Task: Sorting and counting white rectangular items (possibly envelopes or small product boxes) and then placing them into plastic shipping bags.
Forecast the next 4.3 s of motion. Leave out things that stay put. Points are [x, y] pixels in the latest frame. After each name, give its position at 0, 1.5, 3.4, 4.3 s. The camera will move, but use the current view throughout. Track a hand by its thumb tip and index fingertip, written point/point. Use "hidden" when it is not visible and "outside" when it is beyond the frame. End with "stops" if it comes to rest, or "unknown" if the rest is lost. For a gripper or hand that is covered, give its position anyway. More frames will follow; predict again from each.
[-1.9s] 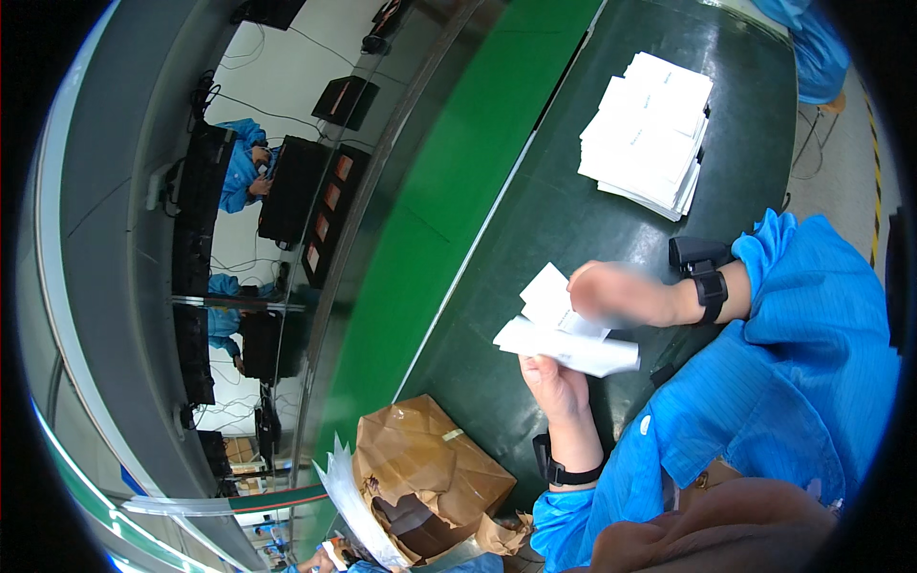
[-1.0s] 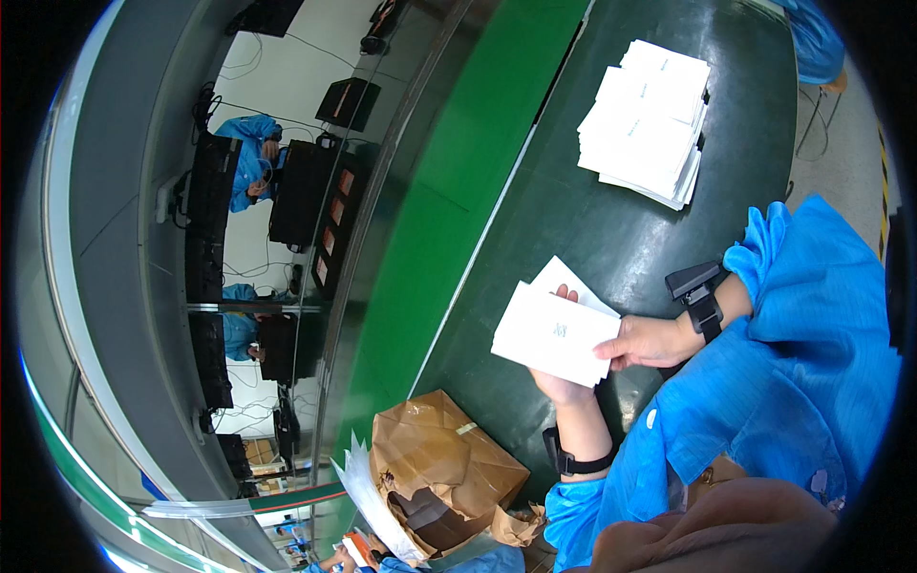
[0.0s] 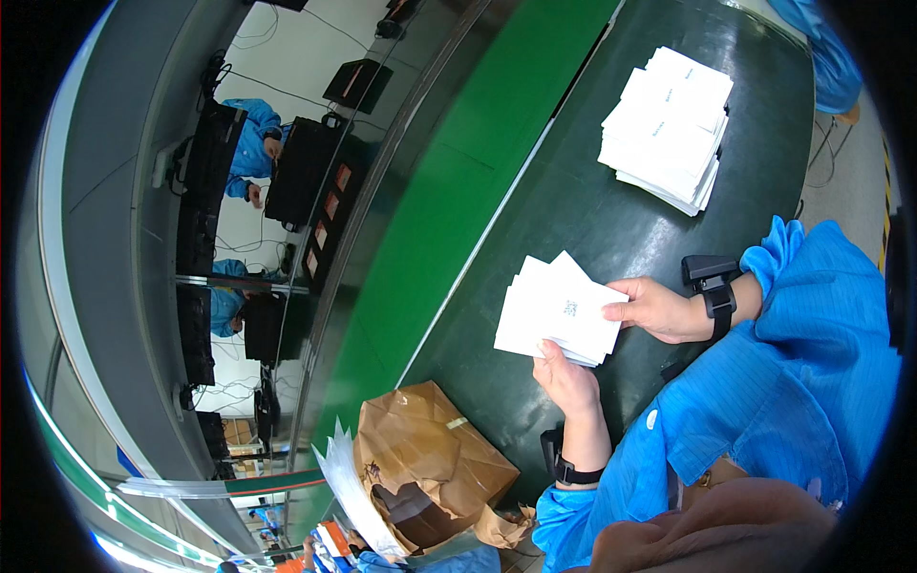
stack of white booklets: [560, 312] [561, 315] [551, 324] [599, 324]
left hand: [538, 341]/[544, 313] [528, 342]/[541, 313] [536, 338]/[526, 324] [615, 336]/[594, 317]
right hand: [603, 307]/[587, 302] [609, 347]/[609, 338] [604, 307]/[611, 290] [627, 332]/[589, 282]

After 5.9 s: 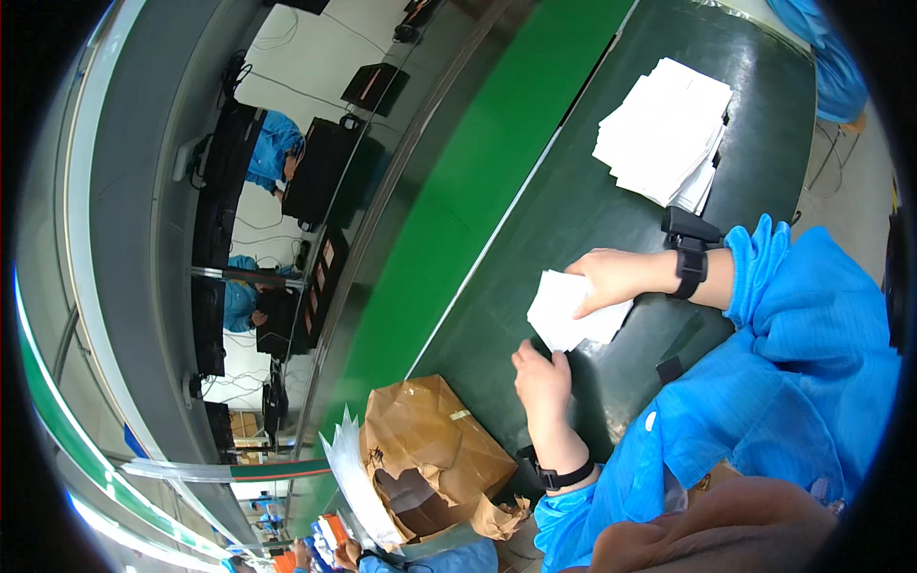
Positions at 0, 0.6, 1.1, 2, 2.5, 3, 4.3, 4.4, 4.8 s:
stack of white booklets: [576, 308] [615, 326] [612, 328] [602, 317] [591, 281] [679, 89] [681, 82] stops
small pile of white booklets: [587, 319] [619, 334] [613, 335] [606, 321] [595, 287] hidden hidden hidden hidden
left hand: [554, 352]/[521, 337] [568, 354]/[552, 327] [618, 366]/[570, 351] [612, 332]/[545, 305] [603, 333]/[533, 306] [613, 326]/[574, 289] [595, 326]/[568, 300] [587, 340]/[554, 314] [414, 497]/[362, 500]
right hand: [581, 311]/[568, 279] [614, 330]/[604, 300] [610, 334]/[607, 302] [606, 324]/[580, 263] [612, 309]/[590, 253] [682, 78]/[676, 72] [665, 196]/[637, 164] [666, 208]/[637, 173] [645, 360]/[619, 343]

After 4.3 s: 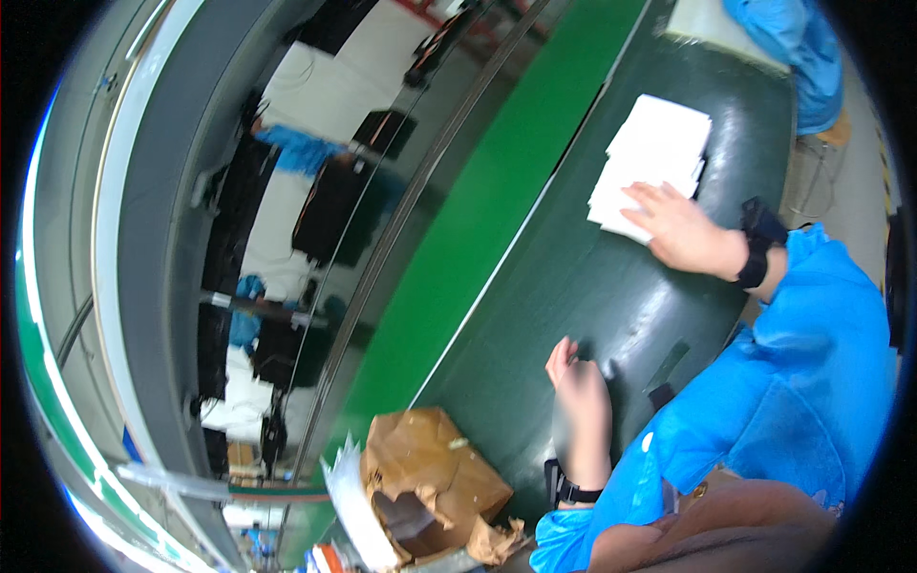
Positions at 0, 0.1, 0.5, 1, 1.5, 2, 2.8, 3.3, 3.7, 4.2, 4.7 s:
bundle of clear plastic bags: [358, 509] [358, 509] [358, 509] [349, 500] [350, 492] [348, 504] [350, 506] [449, 439] [572, 366] [591, 403] [537, 390]
left hand: [590, 361]/[565, 337] [583, 374]/[551, 350] [413, 524]/[361, 523] [382, 539]/[370, 538] [378, 525]/[368, 524] [355, 533]/[355, 534] [368, 547]/[366, 544] [565, 444]/[556, 427] [605, 398]/[611, 375] [574, 440]/[580, 422] [487, 462]/[482, 453]
right hand: [654, 237]/[628, 209] [655, 248]/[627, 217] [640, 393]/[614, 378] [618, 407]/[595, 396] [612, 411]/[588, 402] [613, 411]/[589, 404] [611, 412]/[587, 405] [581, 380]/[553, 357] [592, 308]/[567, 273] [589, 360]/[540, 337] [606, 349]/[606, 338]

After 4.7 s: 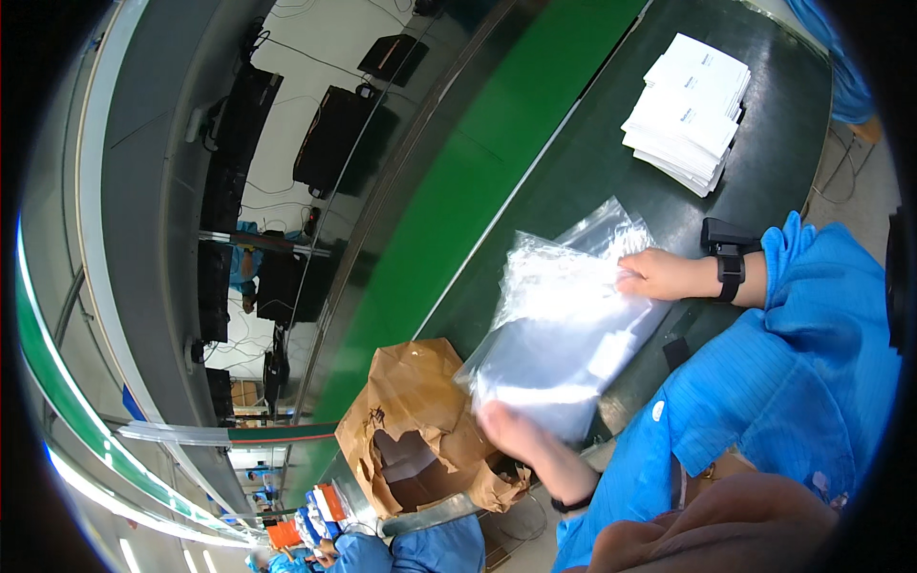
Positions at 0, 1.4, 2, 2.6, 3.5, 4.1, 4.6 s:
bundle of clear plastic bags: [559, 327] [606, 286] [617, 283] [615, 283] [619, 298] [606, 305] [621, 303]
left hand: [494, 403]/[489, 392] [587, 379]/[593, 382] [660, 350]/[627, 307] [585, 346]/[532, 348] [582, 358]/[559, 347] [576, 366]/[559, 352] [589, 368]/[557, 358]
right hand: [628, 289]/[627, 278] [686, 274]/[689, 271] [686, 292]/[666, 246] [681, 289]/[666, 232] [650, 283]/[633, 222] [643, 267]/[625, 224] [655, 262]/[640, 199]

